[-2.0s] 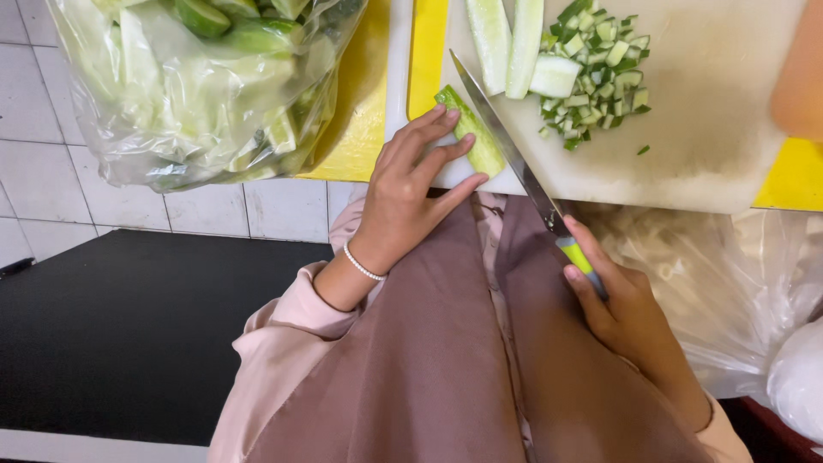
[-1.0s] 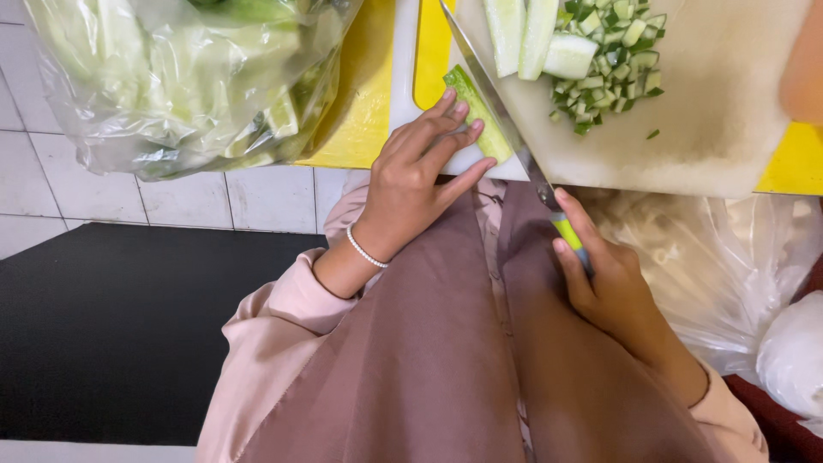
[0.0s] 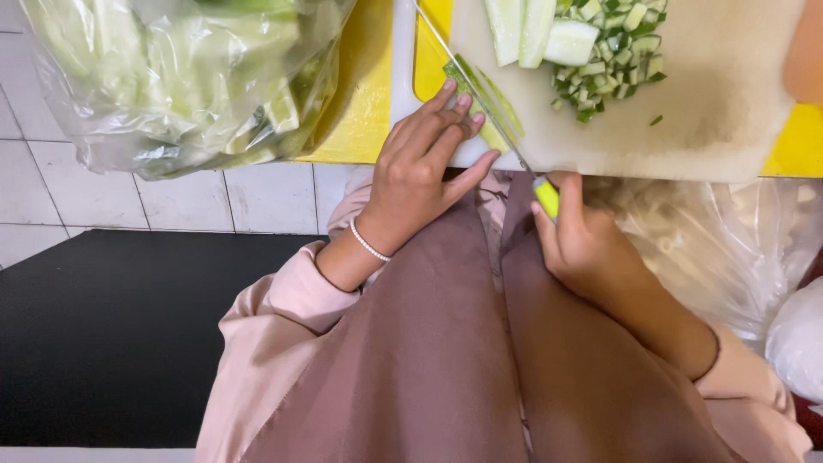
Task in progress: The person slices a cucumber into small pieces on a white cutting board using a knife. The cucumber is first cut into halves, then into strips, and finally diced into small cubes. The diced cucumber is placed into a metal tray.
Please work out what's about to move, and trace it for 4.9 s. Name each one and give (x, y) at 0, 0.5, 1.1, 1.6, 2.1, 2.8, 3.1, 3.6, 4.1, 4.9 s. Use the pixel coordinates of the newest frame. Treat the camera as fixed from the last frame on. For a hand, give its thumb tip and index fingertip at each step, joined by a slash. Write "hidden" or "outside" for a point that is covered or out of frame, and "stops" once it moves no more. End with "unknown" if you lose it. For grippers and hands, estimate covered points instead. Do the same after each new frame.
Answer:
knife with green and grey handle: (504, 135) (501, 129) (527, 167) (521, 160) (508, 143) (533, 179) (561, 212) (570, 198) (558, 182) (536, 152)
long cucumber wedge with green tip: (485, 104) (477, 99) (471, 105) (467, 98) (471, 93) (497, 110) (503, 116) (501, 122) (511, 99) (502, 99)
left hand: (495, 148)/(477, 127) (489, 140)/(470, 126) (484, 139)/(462, 132) (485, 139)/(466, 128) (480, 137)/(461, 135) (493, 113)/(484, 108) (496, 116)/(493, 95) (510, 133)/(508, 96) (511, 115)/(504, 112) (506, 115)/(493, 123)
right hand: (537, 214)/(548, 188) (540, 203)/(563, 199) (562, 245)/(585, 236) (556, 237)/(572, 213) (548, 209)/(570, 205) (575, 241)/(600, 222) (621, 272)/(640, 247) (603, 272)/(620, 257) (592, 258)/(620, 263) (571, 226)/(594, 216)

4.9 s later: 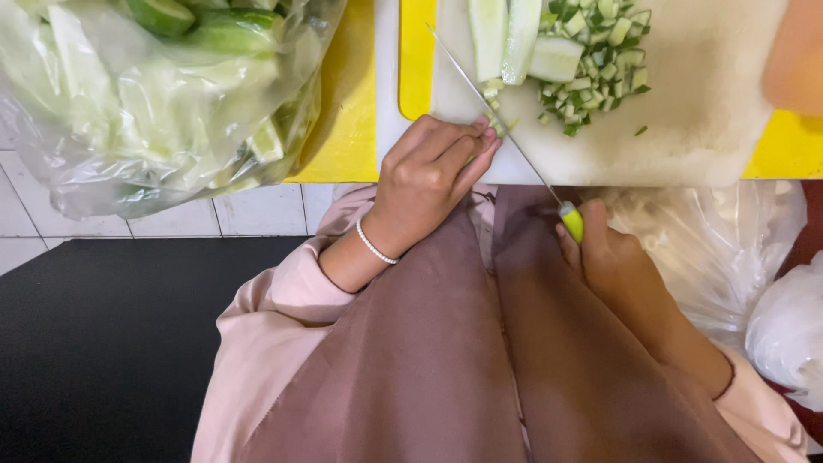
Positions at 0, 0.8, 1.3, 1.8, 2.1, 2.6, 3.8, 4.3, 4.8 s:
knife with green and grey handle: (525, 159) (532, 151) (517, 137) (492, 150) (512, 152) (512, 141) (492, 144) (472, 141) (473, 157)
long cucumber wedge with green tip: (491, 118) (474, 128) (469, 139) (464, 147) (461, 145) (466, 141) (461, 144) stops
left hand: (496, 134)/(483, 142) (474, 146)/(462, 156) (473, 154)/(462, 157) (457, 168)/(452, 165) (451, 164)/(446, 167) (460, 158)/(453, 162) (452, 164)/(444, 169) (449, 165)/(440, 172) (446, 170)/(439, 172)
right hand: (560, 234)/(583, 223) (555, 238)/(580, 228) (550, 229)/(575, 224) (531, 229)/(553, 222) (537, 241)/(563, 233) (542, 230)/(564, 224) (527, 224)/(550, 216) (512, 215)/(535, 206) (506, 236)/(529, 224)

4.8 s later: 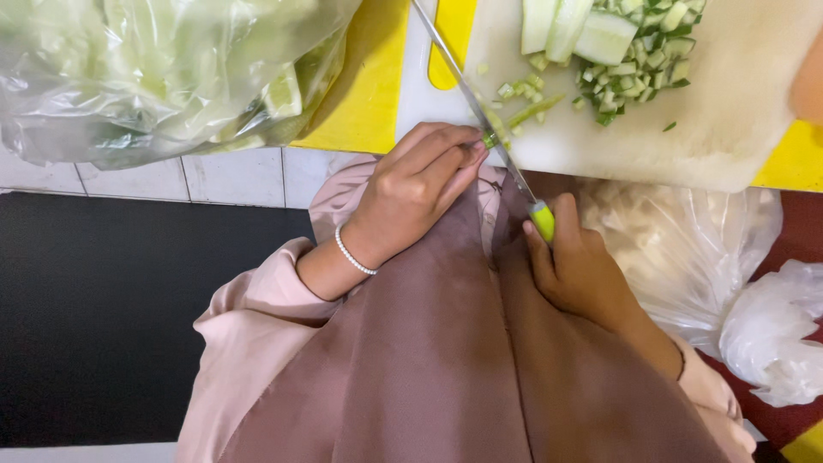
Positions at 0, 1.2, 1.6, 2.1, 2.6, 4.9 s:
knife with green and grey handle: (495, 141) (521, 133) (598, 162) (635, 140) (697, 192) (624, 185)
long cucumber wedge with green tip: (502, 129) (535, 111) (586, 128) (648, 123) hidden hidden
left hand: (486, 152)/(476, 153) (521, 139)/(506, 146) (581, 149)/(572, 126) (666, 243)/(744, 218) (679, 147)/(755, 114) unknown
right hand: (523, 227)/(546, 216) (558, 213)/(582, 208) (640, 237)/(666, 235) (698, 235)/(708, 234) (738, 277)/(755, 273) (651, 267)/(676, 238)

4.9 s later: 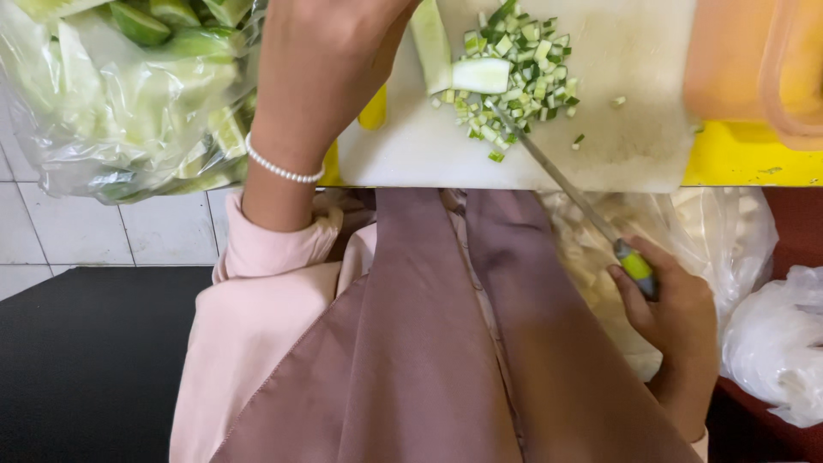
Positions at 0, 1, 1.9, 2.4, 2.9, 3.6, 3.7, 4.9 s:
knife with green and grey handle: (575, 198) (499, 191) (495, 162) (489, 181) (449, 154) (537, 225) (567, 227) (496, 163)
long pale cucumber wedge: hidden (420, 131) (415, 129) (404, 128) (410, 129) (434, 150) (435, 151) (426, 148)
right hand: (615, 273)/(633, 241) (540, 262)/(542, 231) (519, 242)/(550, 230) (518, 251)/(548, 241) (491, 217)/(506, 191) (596, 277)/(600, 244) (612, 285)/(618, 252) (534, 236)/(552, 231)

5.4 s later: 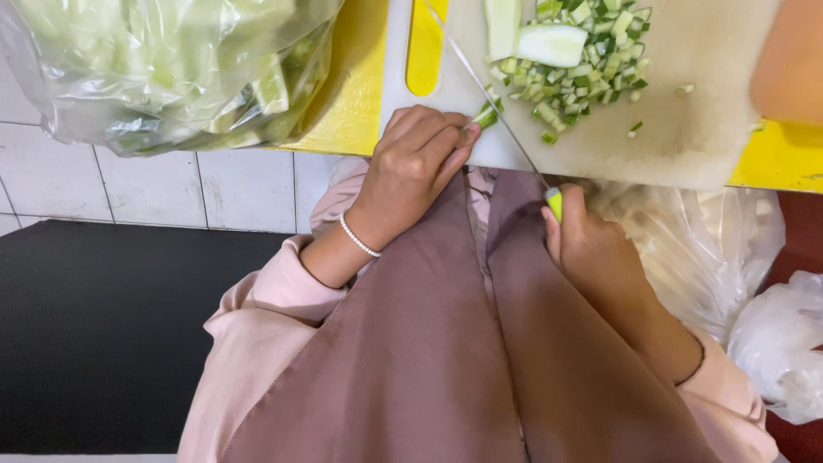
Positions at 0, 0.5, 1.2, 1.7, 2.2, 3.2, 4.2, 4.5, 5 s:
knife with green and grey handle: (512, 135) (499, 135) (494, 116) (494, 132) (491, 137) (485, 114) (478, 140) (455, 123) (548, 130)
long pale cucumber wedge: (485, 116) (482, 117) (485, 109) (474, 116) (465, 119) (475, 118) (458, 130) (471, 128) hidden
left hand: (477, 132)/(467, 143) (476, 133)/(465, 145) (480, 120)/(471, 133) (467, 132)/(469, 133) (456, 138)/(460, 135) (467, 131)/(473, 131) (454, 135)/(424, 116) (451, 135)/(423, 125) (523, 112)/(512, 92)
right hand: (546, 215)/(566, 205) (529, 220)/(551, 207) (523, 197)/(545, 189) (525, 215)/(546, 209) (522, 214)/(539, 204) (514, 187)/(532, 174) (515, 220)/(526, 206) (497, 195)/(515, 188) (588, 212)/(614, 192)

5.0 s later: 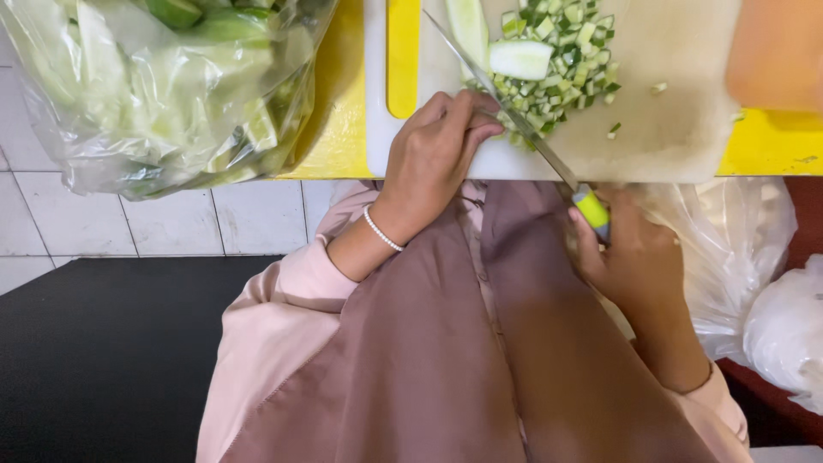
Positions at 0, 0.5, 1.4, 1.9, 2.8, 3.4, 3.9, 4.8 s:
knife with green and grey handle: (532, 139) (575, 161) (606, 185) (568, 155) (540, 182) (505, 171) (524, 156) (486, 154)
short cucumber chunk: (519, 59) (519, 59) (504, 27) (463, 115) (480, 131) (478, 135) (481, 136) (474, 139)
left hand: (498, 128)/(485, 110) (584, 180)/(619, 146) (504, 24)/(523, 3) (464, 134)/(466, 128) (491, 156)/(473, 158) (492, 154)/(477, 153) (491, 160)/(481, 163) (484, 161)/(473, 167)
right hand: (579, 214)/(602, 193) (623, 216)/(649, 206) (638, 251)/(655, 218) (623, 221)/(605, 190) (598, 252)/(590, 209) (562, 237)/(549, 196) (573, 224)/(557, 184) (549, 218)/(531, 181)

